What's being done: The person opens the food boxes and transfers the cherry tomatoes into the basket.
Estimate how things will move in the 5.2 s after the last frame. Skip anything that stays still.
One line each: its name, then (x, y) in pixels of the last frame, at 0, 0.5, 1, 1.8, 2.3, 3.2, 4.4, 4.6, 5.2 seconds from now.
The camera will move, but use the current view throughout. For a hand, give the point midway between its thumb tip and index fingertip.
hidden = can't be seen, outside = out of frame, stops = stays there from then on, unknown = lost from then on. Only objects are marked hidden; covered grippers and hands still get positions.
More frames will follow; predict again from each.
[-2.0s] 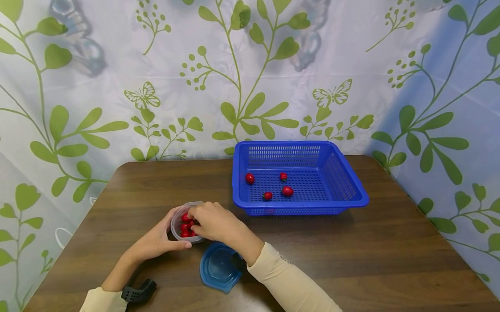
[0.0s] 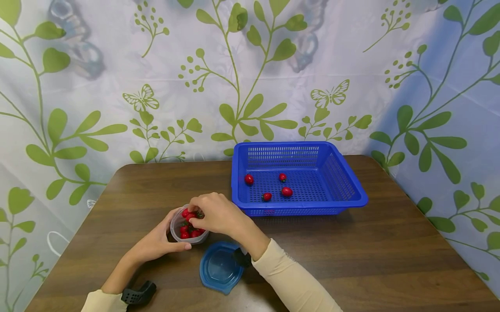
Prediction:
red cherry tomato: (191, 216) (193, 214) (203, 203) (230, 185) (245, 178) (270, 171) (280, 185) stops
right hand: (193, 219) (195, 217) (204, 205) (231, 186) (246, 178) (273, 170) (277, 171) (274, 171) (258, 172)

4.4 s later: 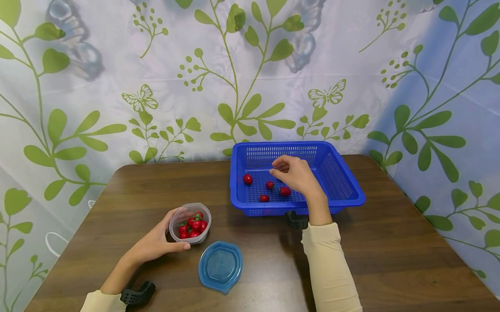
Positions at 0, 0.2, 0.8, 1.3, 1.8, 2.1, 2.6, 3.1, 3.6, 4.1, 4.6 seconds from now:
right hand: (275, 170) (272, 169) (256, 170) (234, 179) (218, 190) (210, 197) (201, 207) (193, 219) (192, 226) stops

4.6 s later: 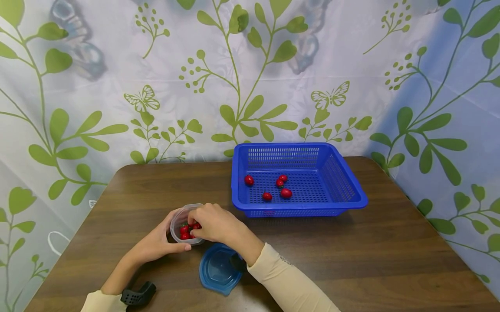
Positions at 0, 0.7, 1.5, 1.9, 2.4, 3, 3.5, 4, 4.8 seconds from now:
red cherry tomato: (196, 226) (196, 223) (197, 220) hidden hidden hidden (258, 178) (280, 172) (269, 194)
right hand: (193, 232) (194, 230) (192, 221) (197, 209) (210, 195) (233, 181) (258, 171) (282, 164) (264, 167)

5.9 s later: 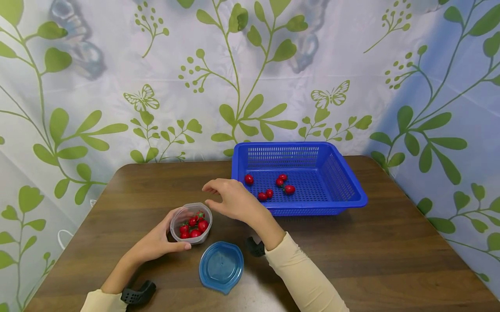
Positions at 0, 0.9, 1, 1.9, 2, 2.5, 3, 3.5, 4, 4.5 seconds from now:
red cherry tomato: (184, 229) (184, 229) (184, 229) hidden hidden hidden hidden (187, 229) (186, 223) (201, 204)
right hand: (207, 198) (194, 220) (195, 220) (189, 227) (188, 228) (187, 234) (186, 238) (186, 239) (188, 225) (203, 208)

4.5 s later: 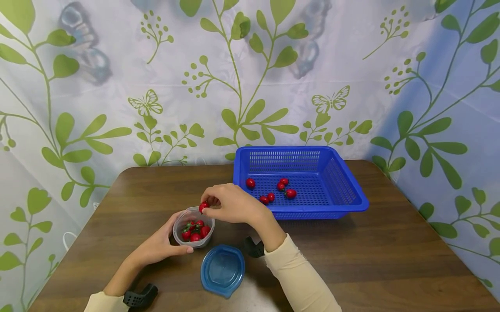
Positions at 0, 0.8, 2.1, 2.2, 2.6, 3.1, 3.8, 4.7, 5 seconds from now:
red cherry tomato: (204, 206) (238, 182) (282, 176) (282, 177) (304, 201) stops
right hand: (206, 211) (240, 186) (284, 178) (285, 177) (285, 176) (268, 174) (236, 184) (203, 210) (196, 219)

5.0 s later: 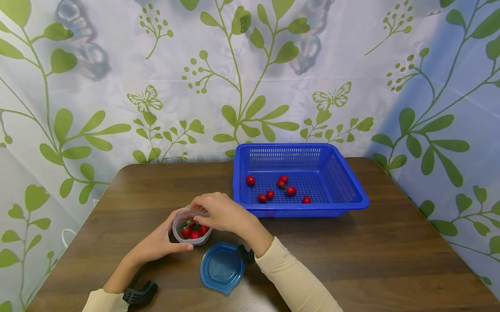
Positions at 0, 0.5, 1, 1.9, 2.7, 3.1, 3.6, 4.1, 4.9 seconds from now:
red cherry tomato: (186, 233) (186, 233) hidden hidden hidden hidden (191, 214) (200, 202) (236, 180)
right hand: (196, 216) (186, 227) (184, 231) (184, 235) (184, 235) (184, 231) (191, 216) (200, 202) (239, 180)

